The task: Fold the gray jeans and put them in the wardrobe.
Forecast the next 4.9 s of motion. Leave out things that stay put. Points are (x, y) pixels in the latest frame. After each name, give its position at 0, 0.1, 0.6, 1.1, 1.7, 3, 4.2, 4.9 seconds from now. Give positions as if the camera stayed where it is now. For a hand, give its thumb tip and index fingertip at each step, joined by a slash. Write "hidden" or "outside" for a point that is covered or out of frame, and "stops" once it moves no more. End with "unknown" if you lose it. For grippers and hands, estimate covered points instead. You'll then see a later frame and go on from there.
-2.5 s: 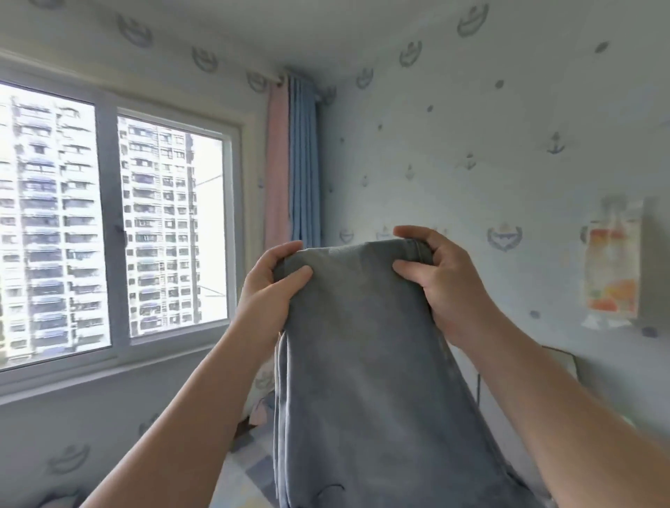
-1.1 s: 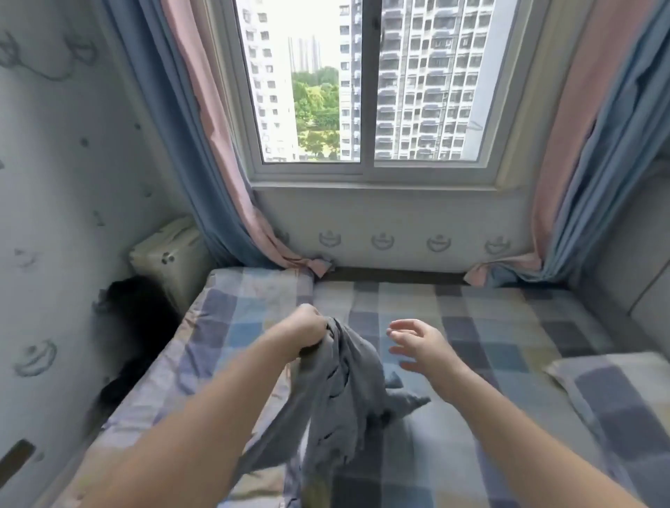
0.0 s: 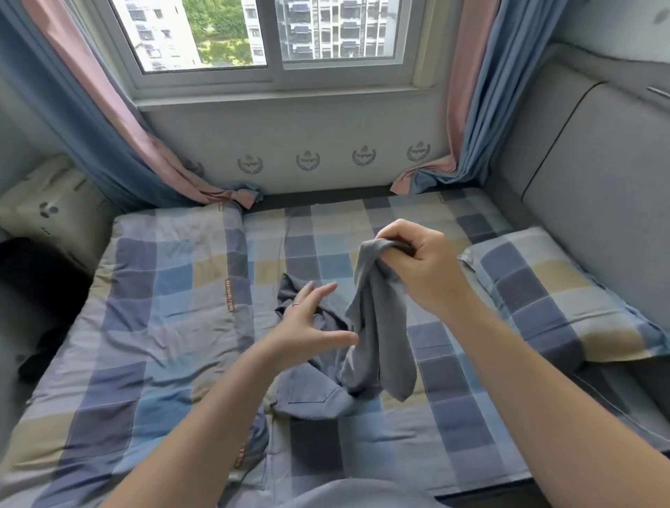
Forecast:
gray jeans: (351, 340) (363, 338) (375, 302) (332, 321) (351, 326) (353, 377) (344, 381) (343, 365)
left hand: (359, 337)/(339, 284) (386, 334)/(371, 281) (368, 325)/(366, 339) (322, 239)/(335, 244) (337, 235)/(336, 230) (358, 340)/(348, 323) (356, 337)/(348, 324) (282, 372)/(292, 357)
right hand: (377, 244)/(373, 249) (374, 237)/(375, 239) (396, 182)/(401, 164) (333, 333)/(343, 307) (368, 295)/(360, 300) (364, 332)/(362, 337) (365, 304)/(359, 316) (400, 299)/(392, 301)

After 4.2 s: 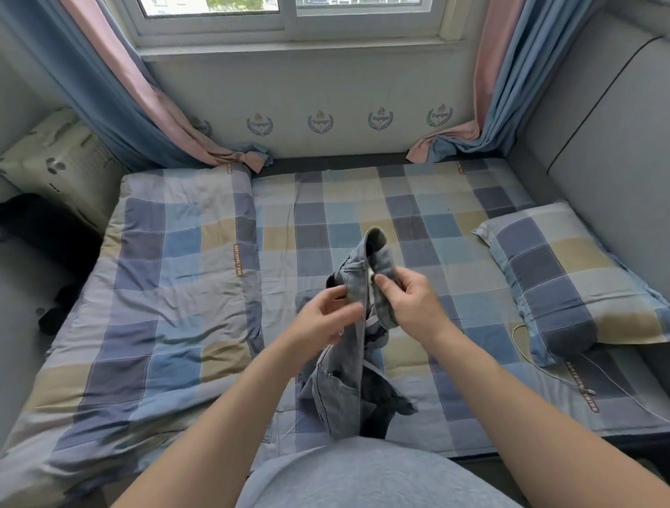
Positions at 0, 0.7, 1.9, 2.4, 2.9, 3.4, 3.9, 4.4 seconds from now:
gray jeans: (351, 351) (350, 335) (333, 362) (332, 366) (329, 377) (328, 364) (326, 364) (331, 359)
left hand: (366, 307)/(357, 294) (287, 339)/(298, 324) (229, 356)/(236, 344) (217, 380)/(225, 368) (216, 402)/(216, 396) (238, 385)/(234, 373) (208, 381)/(215, 380) (233, 380)/(236, 372)
right hand: (376, 275)/(370, 286) (414, 271)/(405, 272) (441, 325)/(427, 321) (470, 350)/(460, 342) (447, 359)/(441, 353) (429, 363)/(432, 346) (463, 358)/(452, 341) (437, 349)/(426, 341)

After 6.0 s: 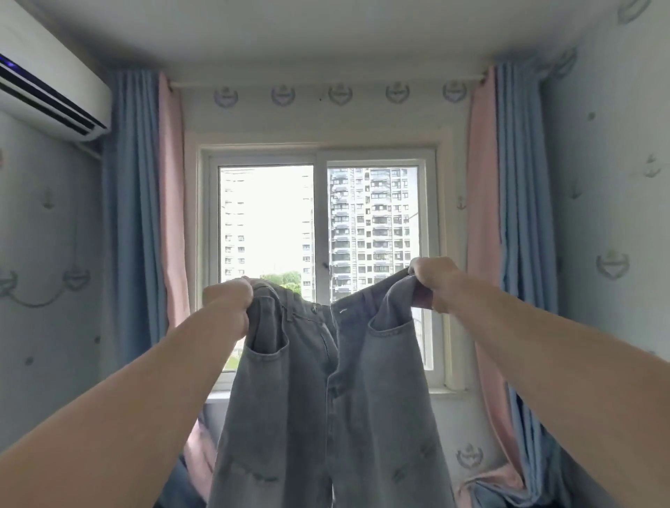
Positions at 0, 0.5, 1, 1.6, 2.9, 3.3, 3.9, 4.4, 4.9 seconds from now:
gray jeans: (330, 408) (324, 377) (325, 368) (193, 357) hidden outside outside outside outside
right hand: (410, 275)/(410, 279) (347, 248)/(350, 252) (329, 232)/(335, 241) (241, 260)/(239, 268) outside outside outside outside outside

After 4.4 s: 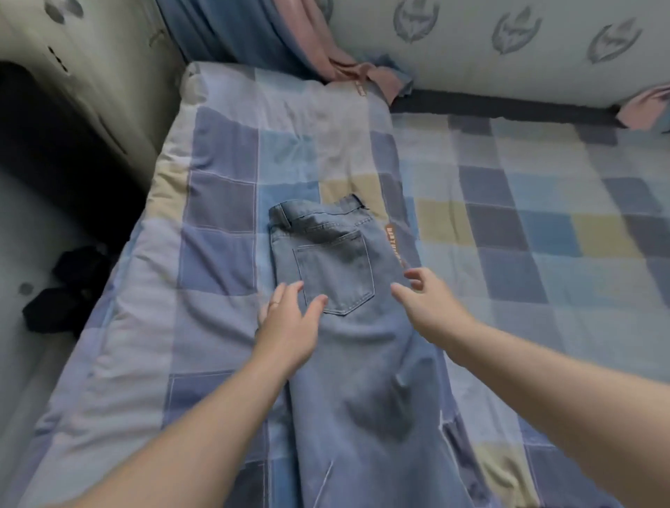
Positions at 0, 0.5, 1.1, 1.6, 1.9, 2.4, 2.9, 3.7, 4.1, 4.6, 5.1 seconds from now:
gray jeans: (361, 367) (361, 367) (361, 367) (361, 367) outside outside outside hidden hidden outside outside
left hand: (320, 295)/(300, 281) (420, 492)/(384, 423) outside outside outside outside unknown
right hand: (391, 282)/(402, 271) (468, 464)/(463, 402) outside outside outside outside unknown

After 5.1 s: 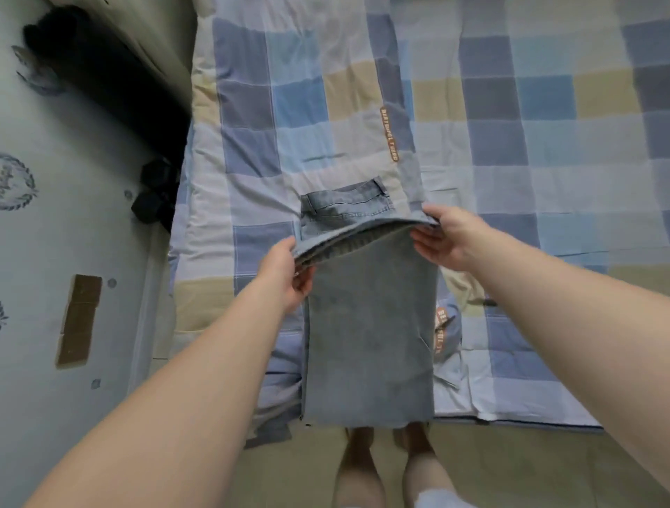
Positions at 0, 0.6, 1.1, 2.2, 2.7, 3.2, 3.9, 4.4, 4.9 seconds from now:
gray jeans: (368, 314) (362, 298) (362, 298) (363, 310) (371, 395) (360, 357) (355, 292) (355, 292) (359, 295)
left hand: (297, 241)/(306, 249) (321, 226)/(339, 239) (330, 376)/(336, 386) (326, 387)/(327, 391) (325, 491)/outside (297, 381)/(306, 390) (351, 289)/(331, 271) (335, 293)/(287, 287) (332, 290)/(311, 298)
right hand: (420, 209)/(417, 215) (389, 218)/(391, 225) (422, 361)/(412, 369) (436, 395)/(429, 392) (464, 494)/(460, 494) (442, 377)/(433, 382) (371, 273)/(371, 264) (373, 292)/(398, 261) (385, 292)/(388, 289)

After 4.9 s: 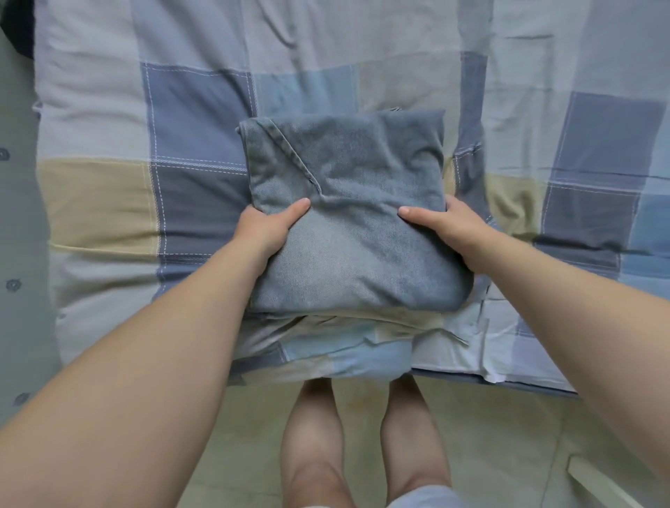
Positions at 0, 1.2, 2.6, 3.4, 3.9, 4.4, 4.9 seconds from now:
gray jeans: (354, 215) hidden hidden outside outside outside outside

